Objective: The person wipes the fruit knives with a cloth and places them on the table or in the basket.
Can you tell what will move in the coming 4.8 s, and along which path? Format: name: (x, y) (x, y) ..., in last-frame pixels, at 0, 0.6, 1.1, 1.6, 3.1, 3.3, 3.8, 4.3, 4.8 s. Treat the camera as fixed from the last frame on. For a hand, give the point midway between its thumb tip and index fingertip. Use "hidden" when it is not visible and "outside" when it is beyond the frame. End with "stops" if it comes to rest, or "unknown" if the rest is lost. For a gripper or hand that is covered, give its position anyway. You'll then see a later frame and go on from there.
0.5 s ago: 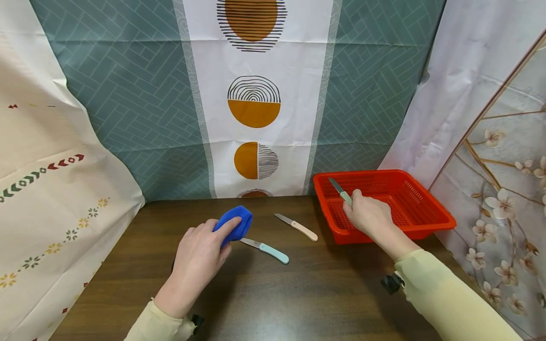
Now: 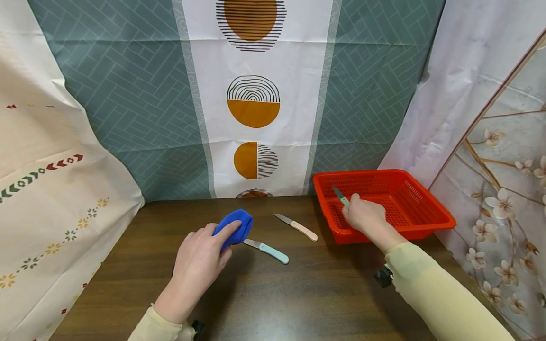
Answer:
blue scrubbing brush: (227, 234) (227, 238) (227, 241) (227, 243) (228, 245) (228, 245) (228, 245) (226, 243) (223, 242)
green-handled fruit knife: (344, 200) (340, 208) (338, 212) hidden hidden (337, 217) stops
left hand: (231, 236) (231, 239) (232, 243) stops
right hand: (350, 209) (347, 213) (341, 224) unknown

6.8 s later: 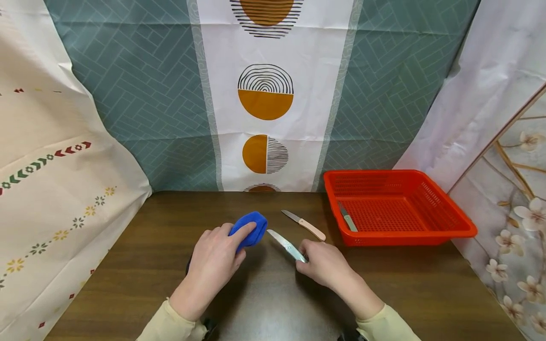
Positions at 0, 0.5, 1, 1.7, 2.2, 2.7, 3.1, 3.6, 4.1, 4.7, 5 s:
blue scrubbing brush: (241, 234) (248, 234) (262, 238) (262, 239) (253, 234) (242, 228) (234, 225) (232, 222) (256, 234) (251, 233) (244, 229)
left hand: (248, 237) (254, 241) (268, 244) (268, 246) (260, 240) (248, 232) (240, 227) (239, 225) (261, 242) (258, 240) (250, 234)
right hand: (299, 261) (291, 259) (289, 258) (285, 258) stops

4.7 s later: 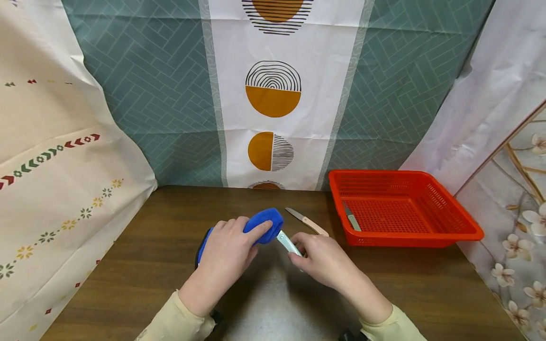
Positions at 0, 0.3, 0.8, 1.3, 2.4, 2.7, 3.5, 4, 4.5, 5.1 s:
blue scrubbing brush: (256, 229) (249, 225) (237, 220) (235, 218) (265, 232) (263, 233) (243, 222) (233, 217) stops
light blue-handled fruit knife: (286, 242) (285, 240) (284, 238) (285, 238) (288, 242) (287, 242) (284, 239) (285, 238) (288, 233) (289, 231)
left hand: (262, 236) (255, 230) (242, 224) (242, 223) (270, 242) (269, 242) (248, 227) (239, 221) stops

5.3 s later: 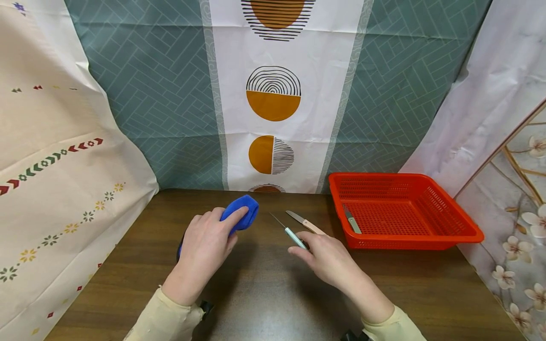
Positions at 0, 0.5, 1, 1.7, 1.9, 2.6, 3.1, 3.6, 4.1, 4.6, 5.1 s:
blue scrubbing brush: (234, 217) (234, 217) (241, 220) (262, 234) (265, 236) (259, 233) (253, 228) (245, 224) (236, 220) (252, 226) (266, 239)
light blue-handled fruit knife: (289, 232) (290, 231) (287, 237) (288, 241) (290, 243) (286, 241) (285, 241) (285, 241) (284, 241) (284, 242) (290, 246)
left hand: (240, 222) (240, 221) (248, 226) (269, 242) (271, 244) (266, 241) (259, 236) (251, 230) (241, 224) (260, 234) (273, 248)

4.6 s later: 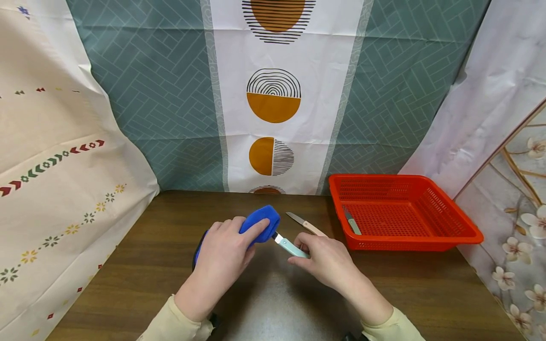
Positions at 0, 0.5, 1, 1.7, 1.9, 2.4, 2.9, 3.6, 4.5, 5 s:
blue scrubbing brush: (253, 227) (267, 239) (264, 238) (251, 230) (247, 227) (235, 224) (247, 225) (268, 241) (255, 233) (248, 229)
left hand: (260, 235) (273, 249) (270, 247) (258, 236) (253, 233) (242, 228) (254, 231) (273, 250) (261, 240) (254, 234)

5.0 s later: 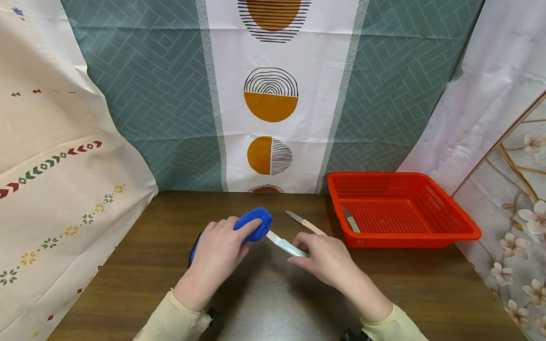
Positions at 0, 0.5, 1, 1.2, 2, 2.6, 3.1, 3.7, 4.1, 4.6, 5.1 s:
blue scrubbing brush: (247, 228) (239, 225) (234, 223) (234, 222) (239, 223) (252, 226) (266, 231) (274, 238) (280, 240) (278, 242) (274, 242)
light blue-handled fruit knife: (283, 243) (283, 243) (284, 241) (283, 240) (307, 229) (342, 216) (366, 209) (379, 203) (383, 203) (380, 212) (380, 216)
left hand: (252, 233) (245, 229) (241, 227) (240, 227) (244, 227) (258, 231) (270, 235) (279, 242) (285, 244) (283, 245) (279, 246)
right hand: (289, 258) (290, 258) (290, 257) (290, 256) (314, 245) (348, 235) (369, 226) (381, 218) (385, 218) (384, 225) (383, 229)

